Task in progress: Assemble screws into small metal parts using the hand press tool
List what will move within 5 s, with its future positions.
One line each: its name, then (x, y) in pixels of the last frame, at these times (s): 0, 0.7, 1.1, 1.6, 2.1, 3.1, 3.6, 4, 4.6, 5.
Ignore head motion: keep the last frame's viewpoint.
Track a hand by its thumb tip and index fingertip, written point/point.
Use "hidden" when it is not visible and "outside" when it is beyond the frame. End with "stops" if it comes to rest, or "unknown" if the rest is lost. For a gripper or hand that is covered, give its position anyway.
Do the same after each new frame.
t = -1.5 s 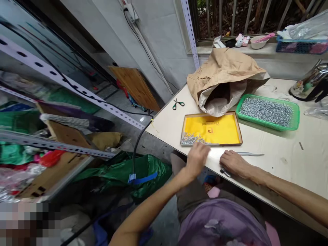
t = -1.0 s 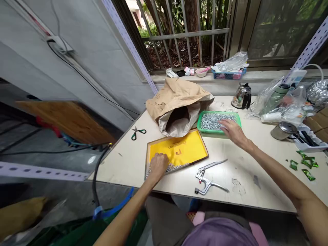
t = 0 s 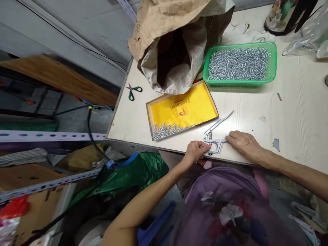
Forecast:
silver hand press pliers: (217, 139) (217, 141) (217, 141) (218, 140) (228, 137) (220, 137) (219, 132) (219, 138) stops
left hand: (210, 146)/(209, 150) (211, 150)/(211, 154) (210, 151)/(211, 153) (217, 146)/(216, 140) (227, 141)/(229, 137) (242, 160)/(241, 146) (227, 147)/(228, 139) (189, 123)/(190, 125) (189, 120)/(190, 124) (199, 129)/(200, 129)
right hand: (231, 140)/(229, 144) (226, 145)/(222, 126) (228, 144)/(223, 124) (231, 140)/(229, 132) (233, 138)/(234, 139) (213, 141)/(213, 142) (210, 104)/(206, 105) (242, 92)/(236, 82) (235, 143)/(229, 143) (231, 144)/(230, 144)

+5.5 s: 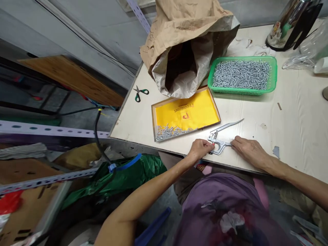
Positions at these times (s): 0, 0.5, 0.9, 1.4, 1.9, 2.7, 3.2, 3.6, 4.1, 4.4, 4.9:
silver hand press pliers: (220, 139) (220, 140) (219, 142) (219, 145) (219, 145) (227, 143) (222, 139) (217, 142) (219, 141) (217, 142) (220, 144)
small silver metal part: (214, 146) (213, 146) (213, 151) (213, 154) (213, 154) hidden hidden hidden hidden hidden hidden
left hand: (214, 146)/(212, 149) (213, 147)/(210, 151) (213, 153)/(211, 156) (212, 155)/(213, 157) (212, 154)/(211, 158) (230, 147)/(229, 141) (233, 151)/(233, 140) (244, 168)/(242, 150) (196, 141)/(201, 138) (190, 126)/(191, 129) (190, 126)/(189, 129)
right hand: (234, 145)/(234, 148) (235, 146)/(234, 150) (235, 148)/(233, 150) (231, 151)/(224, 125) (230, 147)/(227, 131) (235, 144)/(236, 143) (236, 137)/(234, 131) (224, 133)/(223, 134) (208, 151)/(210, 151) (205, 139)/(205, 141) (235, 109)/(230, 108)

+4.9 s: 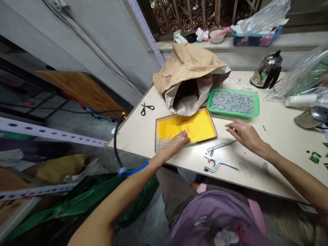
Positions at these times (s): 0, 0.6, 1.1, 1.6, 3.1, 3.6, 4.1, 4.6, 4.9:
silver hand press pliers: (216, 158) (215, 157) (216, 158) (216, 158) (216, 161) (215, 161) (219, 159) (221, 154) (221, 153)
small silver metal part: hidden hidden (209, 161) (209, 165) (208, 169) (207, 169) hidden hidden hidden
left hand: (189, 141)/(188, 144) (189, 139)/(189, 142) (210, 162)/(207, 164) (209, 166)/(206, 167) (209, 170)/(207, 171) (208, 169)/(206, 172) (225, 167)/(227, 152) (227, 157)/(223, 155) (226, 155)/(224, 151)
right hand: (228, 128)/(224, 127) (225, 163)/(225, 165) (227, 164)/(225, 167) (227, 165)/(225, 168) (223, 168)/(222, 154) (225, 165)/(223, 148) (228, 167)/(226, 152) (229, 154)/(230, 156) (228, 153)/(229, 151)

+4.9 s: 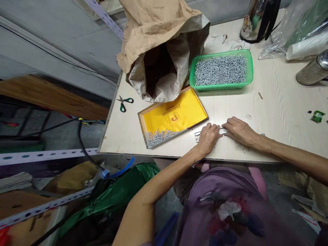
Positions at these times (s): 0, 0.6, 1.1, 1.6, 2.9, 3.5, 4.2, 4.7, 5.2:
silver hand press pliers: (215, 133) (208, 136) (206, 136) (207, 139) (207, 139) (208, 138) (209, 140) (208, 142) (212, 136)
small silver metal part: hidden hidden hidden hidden (197, 130) (201, 144) (203, 149) (203, 150) hidden
left hand: (222, 134)/(219, 130) (227, 147)/(232, 140) (224, 148)/(230, 147) (169, 130)/(169, 133) (197, 130)/(198, 129) (200, 143)/(200, 146) (202, 150)/(202, 154) (203, 150)/(201, 155) (222, 141)/(221, 128)
right hand: (223, 132)/(223, 129) (216, 122)/(216, 124) (191, 142)/(193, 144) (224, 94)/(219, 82) (197, 129)/(200, 135) (224, 141)/(222, 137) (223, 146)/(220, 129) (223, 143)/(220, 128) (221, 140)/(220, 128)

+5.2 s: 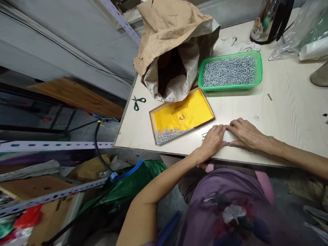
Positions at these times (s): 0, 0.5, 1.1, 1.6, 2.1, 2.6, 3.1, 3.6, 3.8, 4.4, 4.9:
small silver metal part: hidden hidden hidden hidden hidden hidden (175, 120) (175, 122) (169, 120) (206, 142) (208, 145)
left hand: (228, 142)/(227, 129) (229, 137)/(226, 137) (231, 147)/(234, 138) (234, 160)/(236, 153) (181, 129)/(182, 131) (176, 123)/(176, 125) (175, 119)/(176, 122) (179, 121)/(176, 124) (172, 119)/(170, 122) (208, 141)/(206, 144) (209, 145)/(206, 149)
right hand: (226, 141)/(226, 129) (226, 135)/(230, 137) (229, 124)/(229, 123) (208, 138)/(211, 143) (212, 89)/(211, 90) (217, 108)/(214, 109) (173, 118)/(174, 121) (175, 119)/(176, 121) (175, 119)/(173, 119) (229, 142)/(228, 143) (230, 142)/(230, 145)

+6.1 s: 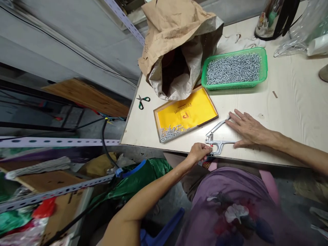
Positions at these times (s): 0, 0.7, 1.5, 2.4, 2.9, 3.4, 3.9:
silver hand press pliers: (217, 139) (218, 139) (224, 136) (217, 134) stops
left hand: (211, 149)/(212, 152) (213, 145)/(212, 144) (231, 137)/(227, 136) (242, 159)/(242, 152) (186, 126)/(187, 128) (186, 125)/(186, 128) (184, 124)/(185, 125)
right hand: (232, 144)/(225, 122) (232, 141)/(232, 133) (233, 134)/(236, 137) (213, 135)/(214, 139) (208, 130)/(207, 134) (235, 79)/(227, 74) (224, 132)/(219, 132)

